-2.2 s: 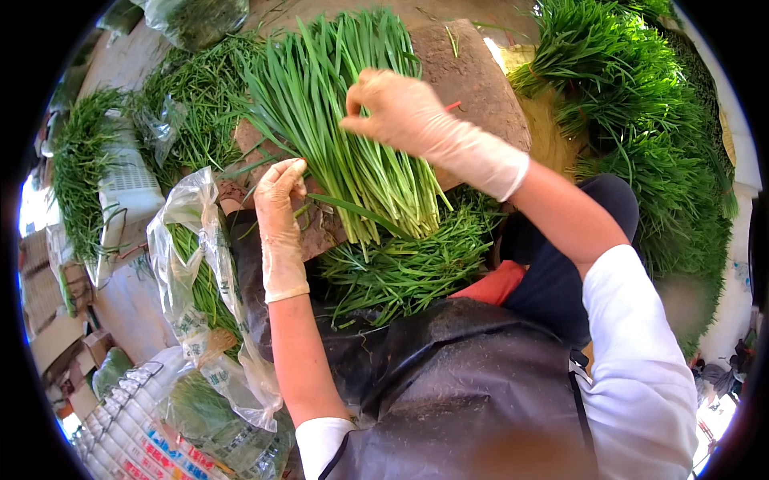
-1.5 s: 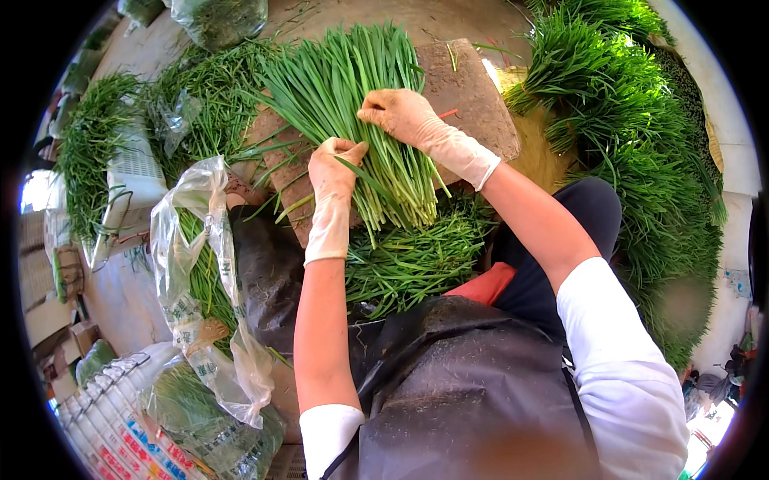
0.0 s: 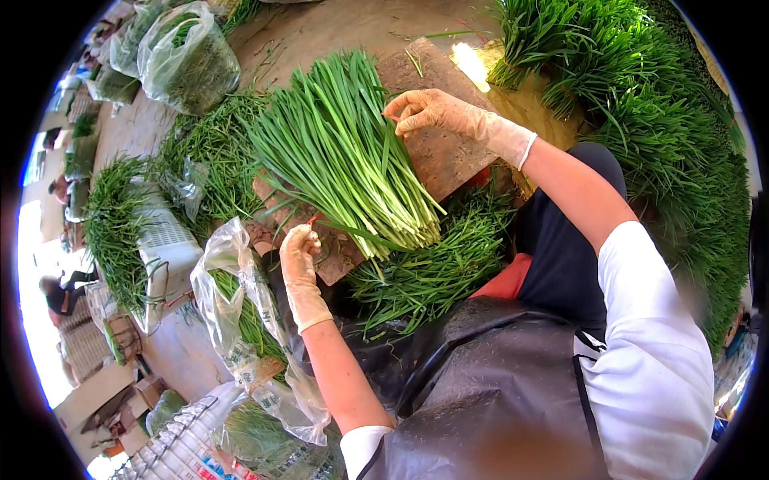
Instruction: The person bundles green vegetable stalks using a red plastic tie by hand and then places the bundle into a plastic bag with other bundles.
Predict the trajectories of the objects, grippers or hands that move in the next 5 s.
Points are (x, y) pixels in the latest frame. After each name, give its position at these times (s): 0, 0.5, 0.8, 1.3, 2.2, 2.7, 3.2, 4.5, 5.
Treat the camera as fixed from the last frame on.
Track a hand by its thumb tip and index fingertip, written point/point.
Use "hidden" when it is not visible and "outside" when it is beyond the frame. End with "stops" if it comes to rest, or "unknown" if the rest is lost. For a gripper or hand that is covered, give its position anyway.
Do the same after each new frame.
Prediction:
bunch of green chive stalks: (348, 162) (353, 154) (348, 161) (350, 168) (350, 173) (357, 174) (356, 173) (367, 146) (367, 146)
red plastic tie: (394, 120) (354, 152) (333, 177) (336, 189) (335, 189) (337, 191) hidden (377, 148) (380, 144)
left hand: (302, 225)/(306, 225) (360, 181)/(356, 183) (352, 196)/(348, 192) (332, 190)/(322, 187) (332, 189)/(318, 188) (332, 192)/(324, 182) (336, 179)/(330, 174) (280, 189)/(286, 191) (308, 158)/(293, 146)
right hand: (398, 127)/(389, 119) (359, 163)/(338, 139) (346, 179)/(314, 154) (348, 186)/(318, 168) (351, 187)/(324, 173) (346, 185)/(321, 172) (342, 185)/(339, 176) (409, 131)/(405, 139) (411, 129)/(408, 136)

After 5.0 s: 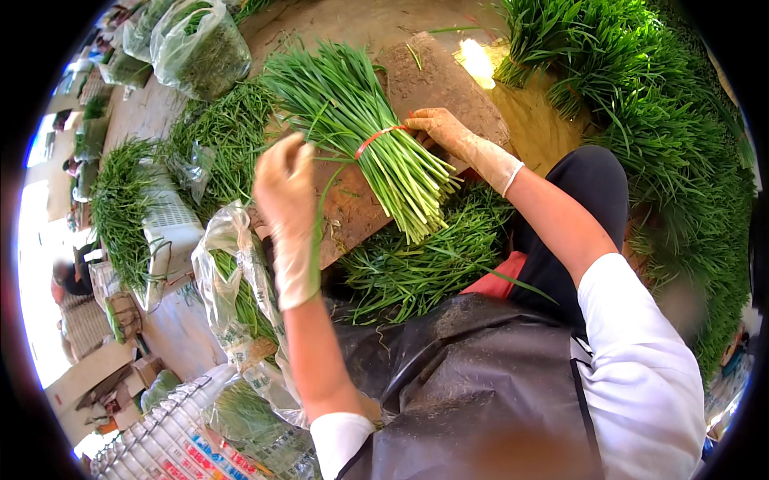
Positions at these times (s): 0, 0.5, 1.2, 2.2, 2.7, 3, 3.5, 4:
bunch of green chive stalks: (367, 132) (367, 132) (355, 139) (241, 142) (361, 138) (356, 136) stops
red plastic tie: (379, 133) (338, 162) (355, 145) (362, 139) (366, 136) (358, 141) (358, 143) (370, 137)
left hand: (303, 143)/(290, 132) (122, 145)/(121, 152) (336, 117)/(346, 124) (308, 164)/(296, 149) (294, 150)/(264, 149) (355, 172)/(345, 173) (348, 155)/(344, 162) (356, 136)/(340, 130)
right hand: (409, 119)/(406, 126) (392, 131)/(390, 137) (361, 127)/(360, 134) (340, 125)/(327, 121) (396, 140)/(394, 138) (390, 141)/(397, 143) (381, 147)/(383, 145) (360, 130)/(363, 136)

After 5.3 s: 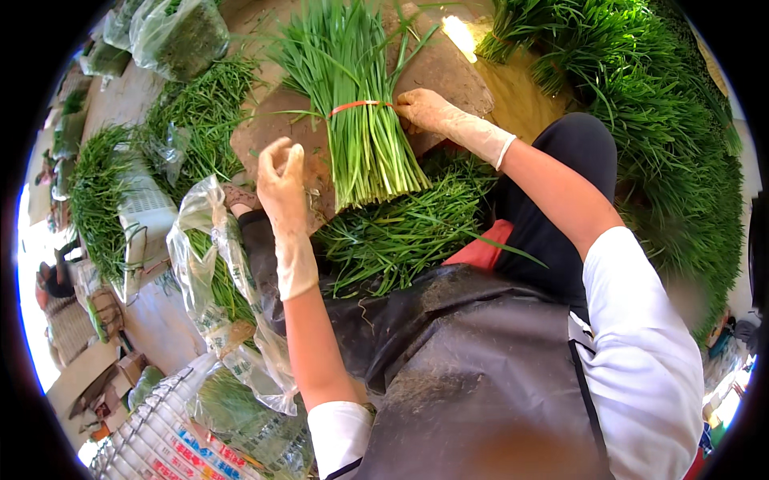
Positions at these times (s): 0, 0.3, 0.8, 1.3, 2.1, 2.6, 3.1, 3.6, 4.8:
red plastic tie: (361, 103) (354, 102) (357, 103) (357, 104) (354, 105) (361, 117) (370, 131) hidden hidden
left hand: (305, 143)/(288, 135) (330, 166)/(323, 165) (337, 186)/(334, 185) (338, 156)/(331, 151) (360, 149)/(326, 145) (366, 159)/(327, 107) (377, 170)/(314, 133) (326, 140)/(320, 133) (328, 220)/(314, 208)
right hand: (395, 108)/(396, 115) (389, 107)/(390, 114) (392, 105)/(392, 111) (391, 105)/(392, 110) (389, 106)/(389, 110) (337, 86)/(349, 83) (308, 120)/(319, 117) (275, 96)/(280, 88) (284, 95)/(284, 89)

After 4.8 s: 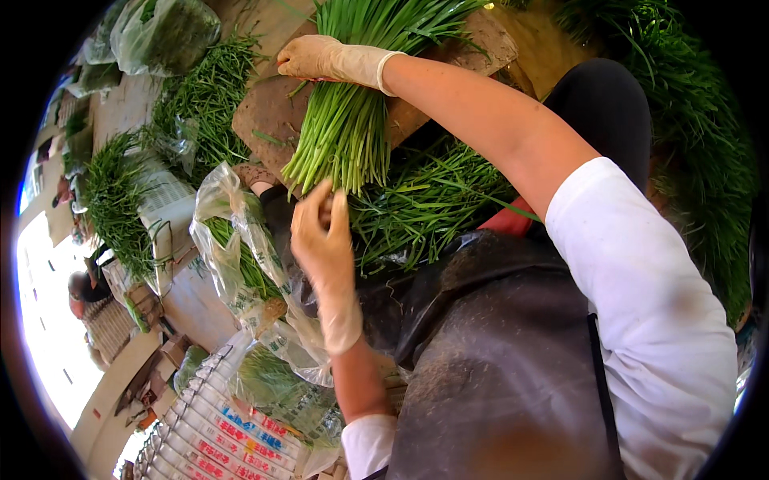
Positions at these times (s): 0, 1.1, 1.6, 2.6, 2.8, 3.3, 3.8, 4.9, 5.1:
red plastic tie: hidden hidden hidden (351, 82) (343, 82) (342, 79) (339, 83) stops
left hand: (343, 200)/(327, 188) (297, 132)/(293, 130) (249, 285)/(251, 283) (332, 134)/(322, 140) (324, 160)/(317, 168) (234, 333)/(236, 333) (331, 166)/(318, 169) (375, 172)/(346, 160) (362, 167)/(357, 169)
right hand: (280, 69)/(281, 63) (278, 70)/(277, 61) (279, 70)/(285, 69) (276, 74)/(279, 69) (285, 58)/(287, 58) stops

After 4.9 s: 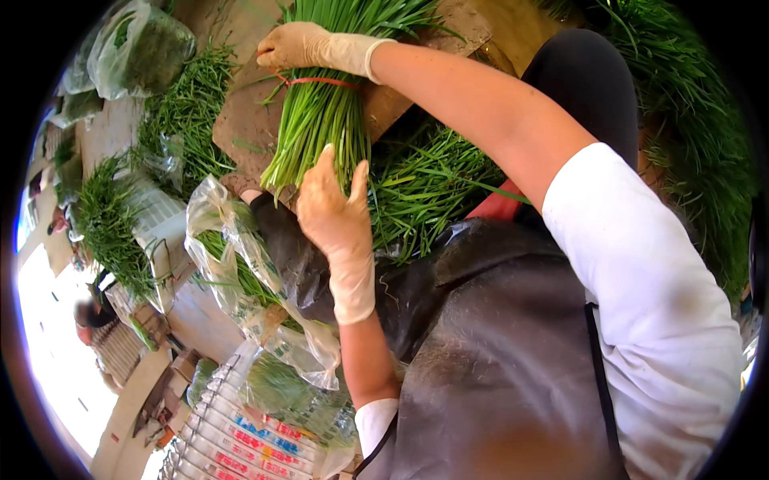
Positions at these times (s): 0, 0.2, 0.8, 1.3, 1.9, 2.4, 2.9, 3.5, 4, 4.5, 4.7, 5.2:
bunch of green chive stalks: (330, 82) (330, 82) (340, 65) (346, 54) (340, 58) (353, 56) (303, 190) (336, 313) (332, 318) (336, 299) (334, 301) (321, 324)
red plastic tie: (312, 80) (312, 85) (310, 94) (308, 106) (319, 104) (330, 102) (337, 328) (374, 388) (380, 388) (385, 379) (382, 374) (315, 374)
left hand: (357, 167)/(327, 157) (345, 163)/(339, 165) (358, 120)/(305, 122) (283, 100)/(276, 92) (343, 120)/(295, 111) (341, 111)/(291, 85) (305, 278)/(230, 254) (343, 360)/(288, 362) (349, 363)/(297, 369) (357, 357)/(307, 361) (359, 354)/(309, 355) (353, 373)/(337, 340)
right hand: (258, 60)/(260, 58) (260, 62)/(266, 63) (242, 121)/(248, 111) (240, 94)/(253, 105) (236, 114)/(249, 115) (305, 170)/(310, 155) (382, 146)/(374, 102) (351, 342)/(338, 305) (357, 318)/(344, 314) (354, 342)/(354, 342) (348, 336)/(354, 326) (356, 345)/(337, 322)

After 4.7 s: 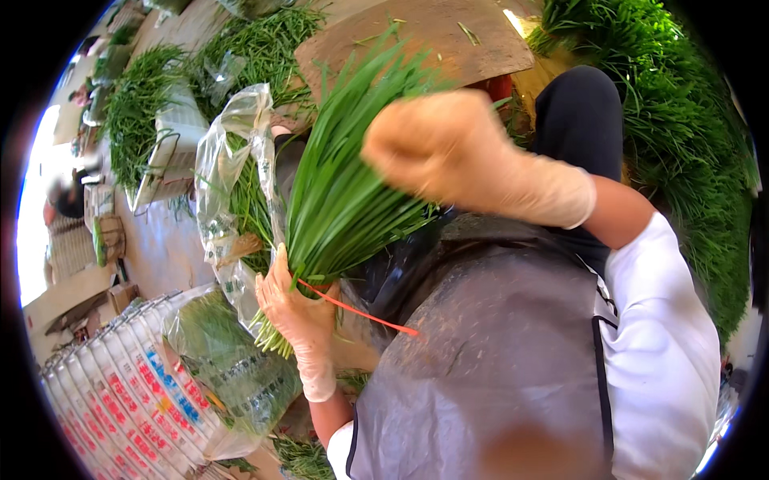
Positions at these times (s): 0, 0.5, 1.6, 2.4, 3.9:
bunch of green chive stalks: (340, 198) (319, 209) (350, 236) (349, 233) (331, 230)
red plastic tie: (350, 308) (279, 272) (303, 287) (307, 280) (290, 281)
left hand: (332, 281)/(284, 246) (326, 277)/(318, 249) (345, 298)/(351, 273) (345, 291)/(351, 267) (338, 287)/(339, 253)
right hand: (382, 155)/(392, 148) (371, 193)/(371, 151) (371, 225)/(370, 201) (376, 221)/(379, 205) (347, 229)/(338, 207)

